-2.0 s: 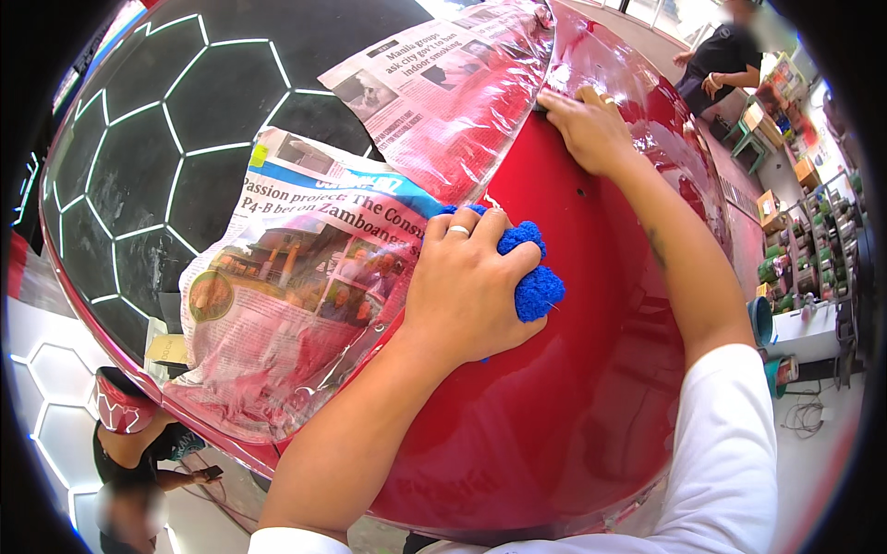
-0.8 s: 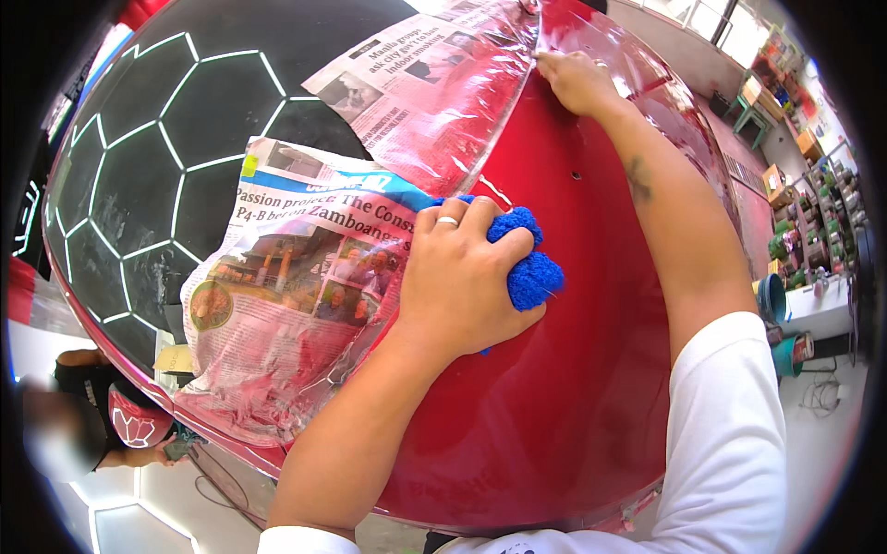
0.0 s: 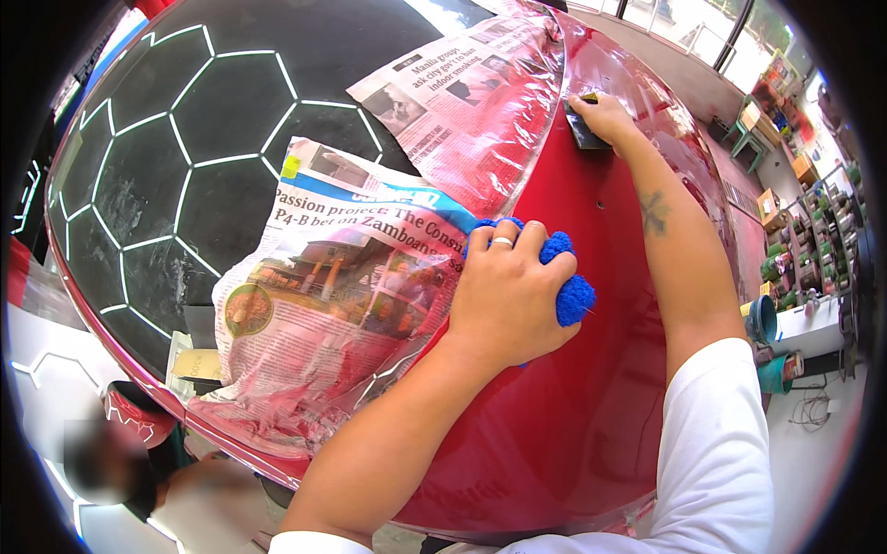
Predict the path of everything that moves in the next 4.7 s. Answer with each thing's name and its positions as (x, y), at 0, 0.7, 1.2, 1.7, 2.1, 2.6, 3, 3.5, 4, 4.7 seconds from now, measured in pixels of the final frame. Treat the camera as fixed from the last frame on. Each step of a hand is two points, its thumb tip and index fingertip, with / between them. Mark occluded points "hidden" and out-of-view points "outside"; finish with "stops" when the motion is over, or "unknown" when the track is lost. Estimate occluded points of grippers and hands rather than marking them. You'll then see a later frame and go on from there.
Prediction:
blue cloth: (557, 274) (561, 272) (560, 271) (559, 273) (553, 275) (575, 127) (637, 198) (529, 336) (461, 253) (470, 284)
black sanding block: (586, 125) (580, 121) (584, 130) (579, 124) (608, 110) (750, 419) (747, 436) (689, 435) (542, 405) (521, 331)
left hand: (569, 309)/(561, 276) (568, 307)/(562, 275) (569, 303)/(562, 274) (564, 306)/(561, 275) (560, 310)/(561, 273) (580, 146)/(572, 111) (646, 215)/(638, 183) (543, 358)/(542, 330) (492, 263)/(471, 220) (496, 291)/(475, 244)
right hand: (569, 101)/(573, 106) (564, 100)/(580, 102) (561, 107)/(576, 109) (560, 102)/(576, 107) (604, 85)/(614, 86) (765, 415)/(768, 403) (748, 449)/(756, 442) (686, 446)/(703, 452) (538, 441)/(555, 397) (473, 358)/(499, 321)

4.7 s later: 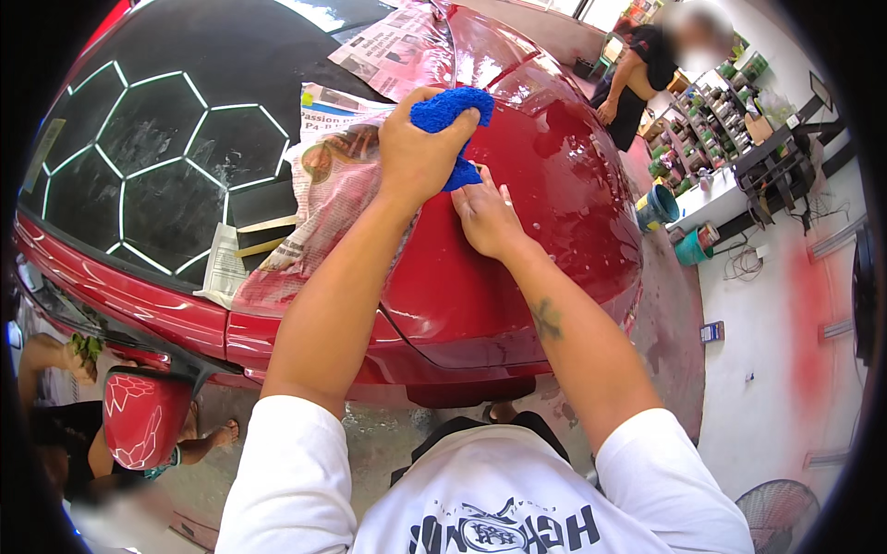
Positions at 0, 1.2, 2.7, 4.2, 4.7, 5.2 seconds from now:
blue cloth: (453, 122) (444, 126) (474, 153) (472, 165) (481, 167) (473, 183)
black sanding block: (474, 180) (444, 228) (466, 215) (481, 141) (494, 275) (472, 79)
left hand: (471, 114)/(449, 106) (463, 116)/(453, 118) (488, 163)/(472, 137) (480, 184)/(475, 150) (494, 177)/(481, 151) (489, 202)/(487, 162)
right hand: (450, 206)/(455, 185) (427, 265)/(431, 228) (446, 238)/(451, 202) (471, 156)/(474, 137) (483, 310)/(483, 269) (472, 80)/(475, 73)

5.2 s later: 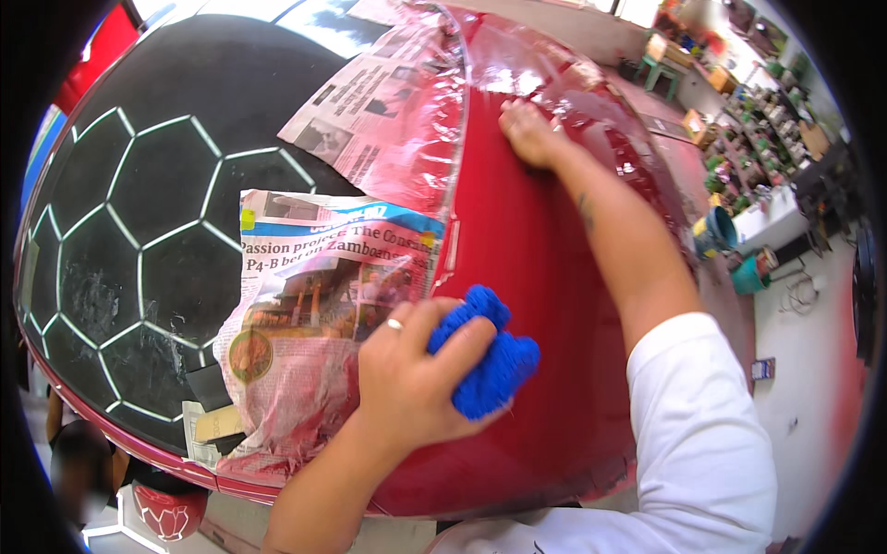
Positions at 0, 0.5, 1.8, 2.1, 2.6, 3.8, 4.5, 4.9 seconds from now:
blue cloth: (482, 353) (468, 336) (472, 321) (437, 311) (465, 309) (429, 308) (411, 304) (411, 294)
black sanding block: (517, 112) (529, 145) (473, 462) (416, 466) (484, 465) (397, 445) (418, 410) (428, 410)
left hand: (505, 373)/(503, 327) (482, 350)/(472, 308) (501, 328)/(470, 282) (476, 324)/(446, 284) (499, 327)/(470, 282) (448, 301)/(448, 279) (425, 293)/(435, 274) (421, 287)/(426, 269)
right hand: (515, 116)/(521, 103) (513, 155)/(517, 134) (492, 503)/(455, 480) (464, 509)/(418, 491) (496, 508)/(460, 486) (390, 491)/(384, 450) (383, 449)/(405, 406) (390, 445)/(416, 403)

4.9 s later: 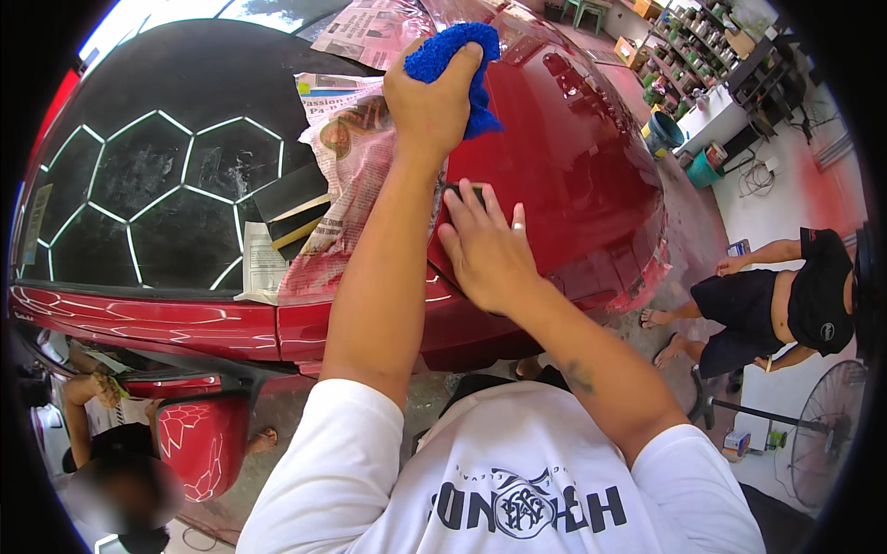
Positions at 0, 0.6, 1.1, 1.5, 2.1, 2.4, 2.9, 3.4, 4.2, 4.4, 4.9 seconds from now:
blue cloth: (460, 62) (449, 60) (463, 73) (502, 201) (497, 82) (489, 104) (529, 179) (480, 198) (418, 219) (418, 214) (429, 209)
black sanding block: (467, 202) (471, 151) (501, 116) (665, 195) (678, 266) (682, 246) (625, 205) (543, 221) (582, 228) (482, 256) (486, 253)
left hand: (471, 47)/(465, 53) (456, 39)/(448, 44) (472, 52)/(463, 50) (513, 219)/(501, 189) (515, 101)/(500, 86) (508, 121)/(492, 104) (538, 193)/(527, 170) (497, 210)/(477, 201) (444, 211)/(414, 214) (444, 210)/(411, 213) (458, 202)/(419, 207)
right hand: (443, 247)/(454, 207) (445, 186)/(453, 157) (505, 122)/(497, 112) (671, 196)/(669, 190) (692, 260)/(690, 255) (686, 249)/(693, 249) (633, 199)/(627, 176) (571, 243)/(547, 229) (602, 257)/(577, 250) (526, 285)/(489, 275) (529, 281)/(492, 272)

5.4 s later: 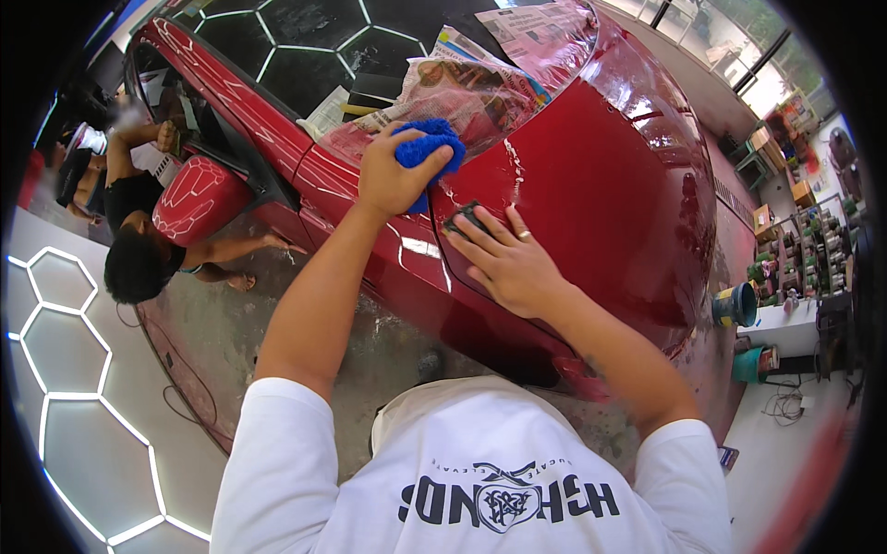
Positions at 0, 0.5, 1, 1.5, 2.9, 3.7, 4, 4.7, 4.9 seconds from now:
blue cloth: (428, 151) (422, 142) (423, 143) (491, 217) (572, 162) (571, 167) (574, 167) (584, 160) (588, 163)
black sanding block: (467, 223) (459, 214) (455, 204) (661, 318) (580, 266) (645, 106) (641, 111) (573, 278) (604, 221)
left hand: (449, 152)/(428, 140) (440, 140)/(423, 131) (437, 142)/(423, 133) (498, 235)/(495, 214) (582, 175)/(573, 151) (582, 190)/(576, 170) (580, 185)/(574, 166) (598, 171)/(588, 142) (596, 175)/(585, 149)
right hand: (477, 271)/(459, 235) (448, 252)/(449, 213) (445, 231)/(449, 195) (685, 320)/(679, 293) (555, 282)/(576, 256) (638, 98)/(641, 100) (632, 108)/(638, 105) (549, 299)/(569, 271) (586, 238)/(599, 217)

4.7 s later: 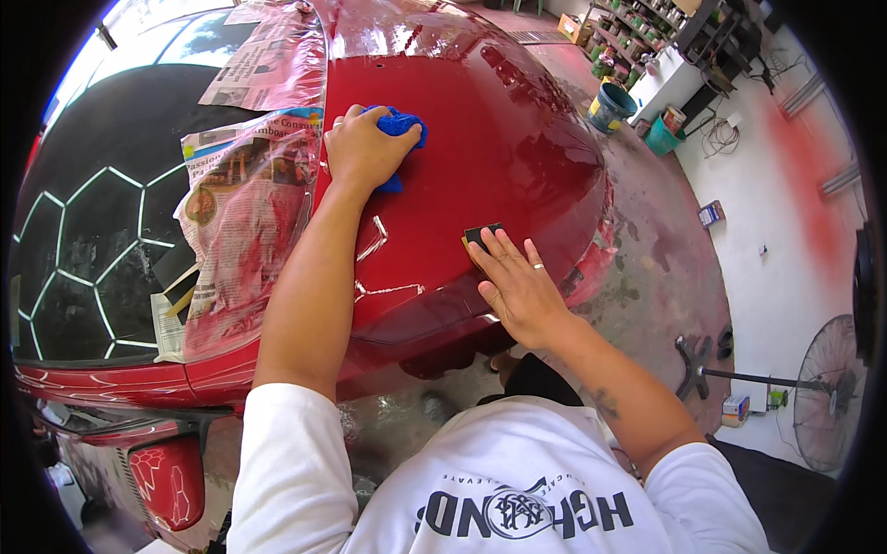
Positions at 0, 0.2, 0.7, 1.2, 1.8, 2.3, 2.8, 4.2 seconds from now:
blue cloth: (396, 133) (401, 132) (394, 150) (393, 137) (395, 128) (399, 145) (389, 129) (378, 125)
black sanding block: (484, 242) (461, 166) (406, 33) (433, 115) (443, 147) (406, 29) (446, 145) (425, 115)
left hand: (417, 131)/(385, 115) (418, 136)/(388, 123) (417, 163)/(398, 149) (408, 141)/(388, 129) (413, 133)/(388, 122) (419, 154)/(404, 139) (403, 138)/(386, 124) (395, 126)/(372, 118)
right hand: (482, 280)/(475, 239) (460, 196)/(454, 166) (393, 35)/(396, 32) (431, 139)/(429, 116) (441, 178)/(437, 148) (395, 29)/(396, 25) (449, 177)/(443, 148) (424, 143)/(422, 116)

